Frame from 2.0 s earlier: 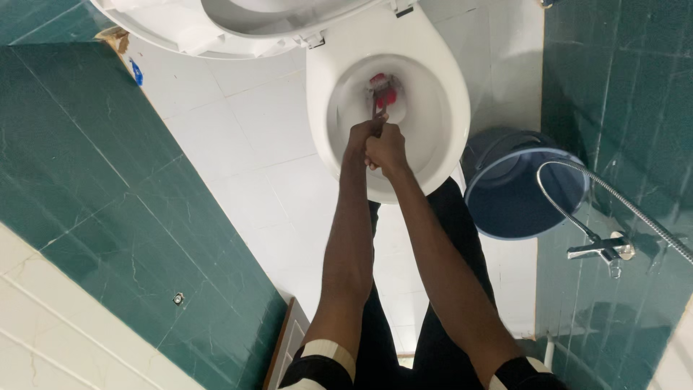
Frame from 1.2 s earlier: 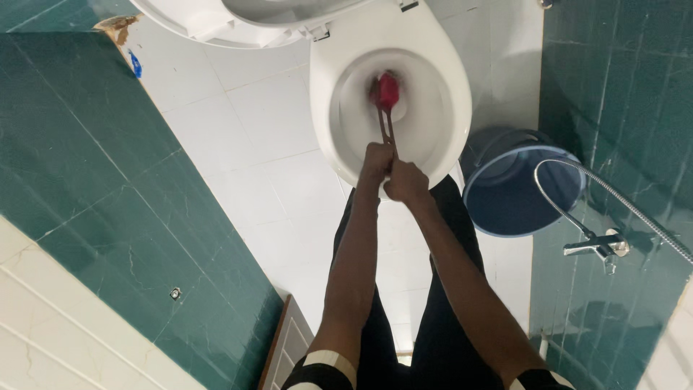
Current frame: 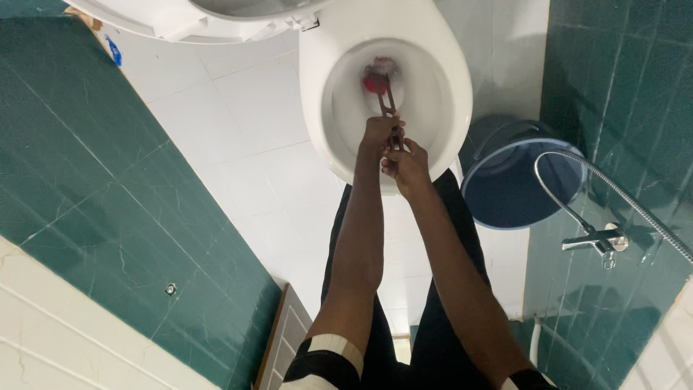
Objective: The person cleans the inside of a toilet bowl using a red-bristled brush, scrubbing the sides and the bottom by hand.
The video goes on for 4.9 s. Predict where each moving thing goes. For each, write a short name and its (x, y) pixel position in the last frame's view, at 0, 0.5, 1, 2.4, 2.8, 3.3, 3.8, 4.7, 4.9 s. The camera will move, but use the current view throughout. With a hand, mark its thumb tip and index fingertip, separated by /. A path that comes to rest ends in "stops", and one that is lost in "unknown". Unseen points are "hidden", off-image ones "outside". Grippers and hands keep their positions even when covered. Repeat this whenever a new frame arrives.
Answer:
left hand: (398, 114)/(400, 121) (382, 107)/(398, 115) (393, 118)/(389, 126) (390, 128)/(407, 129) (396, 121)/(395, 135) (405, 138)/(401, 135) (396, 125)/(413, 137) (396, 137)/(391, 138) (398, 131)/(396, 144)
right hand: (387, 150)/(392, 138) (380, 146)/(386, 138) (385, 151)/(389, 147) (390, 160)/(392, 155) (393, 146)/(395, 147) (386, 167)/(398, 170) (396, 160)/(397, 156) (389, 168)/(388, 153) (395, 153)/(409, 146)

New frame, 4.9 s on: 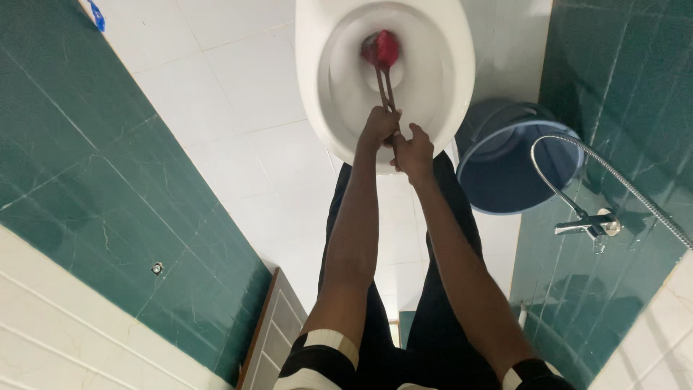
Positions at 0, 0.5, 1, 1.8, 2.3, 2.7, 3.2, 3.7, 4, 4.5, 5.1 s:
red-bristled toilet brush: (384, 83) (379, 77) (388, 90) (390, 83) (385, 67) (398, 98) (390, 102) (389, 104) (388, 116) (375, 77) (383, 107)
left hand: (399, 111)/(396, 124) (393, 100)/(390, 115) (406, 118)/(404, 135) (405, 117)/(405, 124) (388, 79)/(394, 90) (413, 122)/(405, 132) (406, 146)/(400, 140) (403, 143)/(398, 137) (402, 157)/(398, 153) (388, 116)/(386, 111) (395, 147)/(392, 143)
right hand: (397, 133)/(411, 127) (389, 124)/(384, 122) (397, 148)/(402, 137) (397, 165)/(400, 131) (389, 132)/(398, 106) (406, 169)/(410, 146) (390, 166)/(384, 173) (391, 159)/(382, 168) (391, 177)/(387, 173) (385, 146)/(380, 146) (379, 176)/(380, 181)

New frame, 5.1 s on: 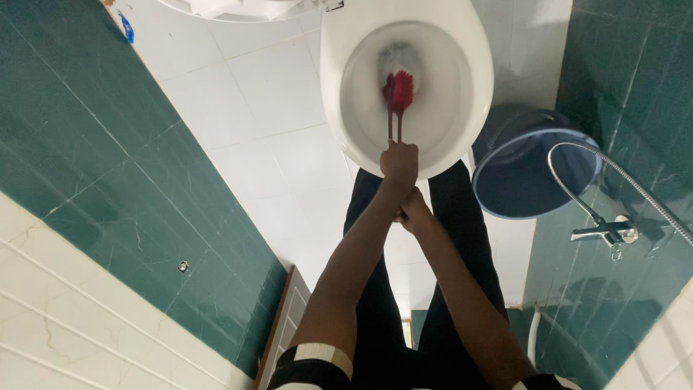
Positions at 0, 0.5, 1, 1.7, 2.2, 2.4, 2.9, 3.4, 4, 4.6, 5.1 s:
red-bristled toilet brush: (395, 119) (391, 93) (408, 136) (391, 79) (409, 115) (404, 93) (409, 84) (404, 139) (398, 88) (404, 90) (411, 87)
left hand: (407, 158)/(404, 154) (404, 130)/(402, 126) (388, 156)/(387, 157) (405, 117)/(388, 105) (429, 141)/(424, 152) (424, 115)/(419, 128) (426, 106)/(420, 104) (421, 180)/(420, 168) (418, 126)/(413, 124) (420, 115)/(420, 124) (429, 111)/(428, 116)
right hand: (391, 187)/(392, 192) (399, 157)/(397, 165) (417, 185)/(414, 200) (402, 134)/(398, 145) (417, 183)/(434, 149) (409, 157)/(421, 134) (426, 138)/(427, 132) (413, 201)/(409, 201) (411, 144)/(410, 149) (417, 156)/(423, 127) (422, 157)/(432, 126)

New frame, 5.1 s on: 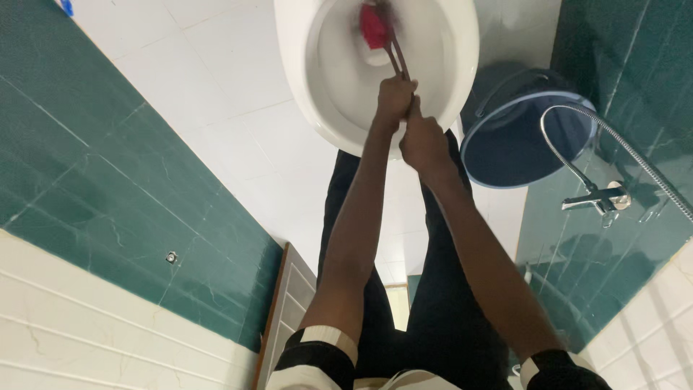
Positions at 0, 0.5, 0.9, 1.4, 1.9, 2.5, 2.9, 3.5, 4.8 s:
red-bristled toilet brush: (394, 56) (391, 95) (381, 44) (395, 100) (367, 67) (406, 105) (379, 43) (380, 62) (369, 55)
left hand: (416, 82)/(416, 87) (404, 132)/(400, 128) (396, 64)/(397, 71) (414, 133)/(407, 130) (383, 109)/(375, 103) (429, 145)/(423, 152) (390, 56)/(391, 53) (385, 79)/(392, 80) (386, 92)/(363, 77)
right hand: (409, 136)/(419, 100) (391, 168)/(399, 155) (388, 114)/(403, 79) (402, 168)/(409, 158) (368, 134)/(362, 142) (421, 181)/(413, 178) (385, 102)/(384, 84) (389, 119)/(399, 89) (367, 138)/(380, 114)

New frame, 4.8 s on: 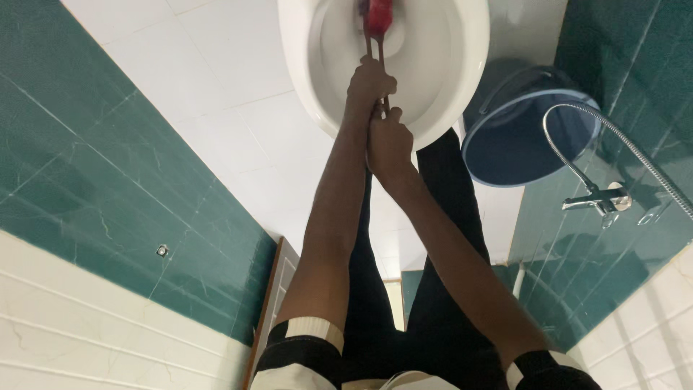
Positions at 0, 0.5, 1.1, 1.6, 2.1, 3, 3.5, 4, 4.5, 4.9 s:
red-bristled toilet brush: (375, 46) (408, 110) (370, 86) (392, 153) (389, 161) (390, 39) (397, 161) (397, 43) (427, 151) (427, 45)
left hand: (391, 85)/(367, 68) (426, 135)/(397, 132) (380, 120)/(354, 105) (411, 179)/(382, 173) (405, 196)/(378, 188) (394, 68)/(409, 54) (422, 198)/(386, 177) (412, 42)/(438, 36) (450, 186)/(411, 157) (448, 61)/(452, 32)
right hand: (371, 134)/(385, 109) (402, 198)/(411, 174) (360, 164)/(361, 177) (380, 243)/(386, 232) (377, 252)/(384, 244) (383, 143)/(393, 105) (409, 252)/(415, 232) (411, 143)/(409, 126) (436, 238)/(450, 222) (447, 137)/(436, 110)

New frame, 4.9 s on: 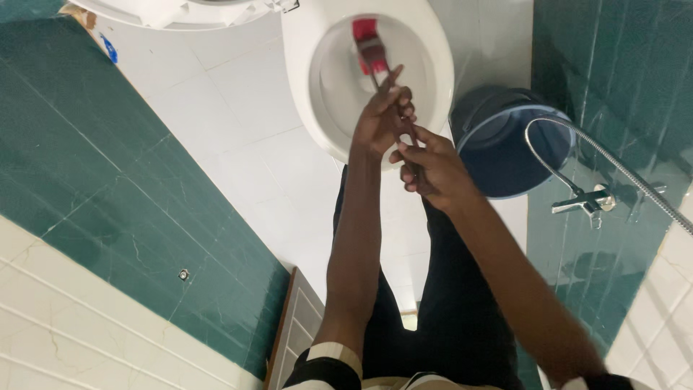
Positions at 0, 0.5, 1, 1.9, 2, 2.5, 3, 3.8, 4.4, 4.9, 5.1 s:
red-bristled toilet brush: (381, 78) (376, 173) (355, 97) (358, 83) (341, 91) (425, 137) (344, 117) (364, 82) (423, 135) (333, 133) (392, 167)
left hand: (399, 89)/(404, 68) (398, 202)/(371, 192) (369, 118)/(378, 102) (367, 94)/(381, 69) (352, 101)/(362, 93) (443, 162)/(449, 165) (365, 140)/(362, 138) (379, 106)/(390, 71) (442, 175)/(437, 157) (352, 165)/(324, 152) (416, 196)/(382, 180)
right hand: (400, 145)/(395, 126) (392, 252)/(392, 226) (365, 176)/(365, 154) (361, 160)/(369, 127) (353, 187)/(361, 141) (444, 234)/(433, 190) (366, 204)/(365, 162) (382, 156)/(390, 122) (428, 211)/(417, 198) (361, 230)/(358, 182) (408, 247)/(414, 231)

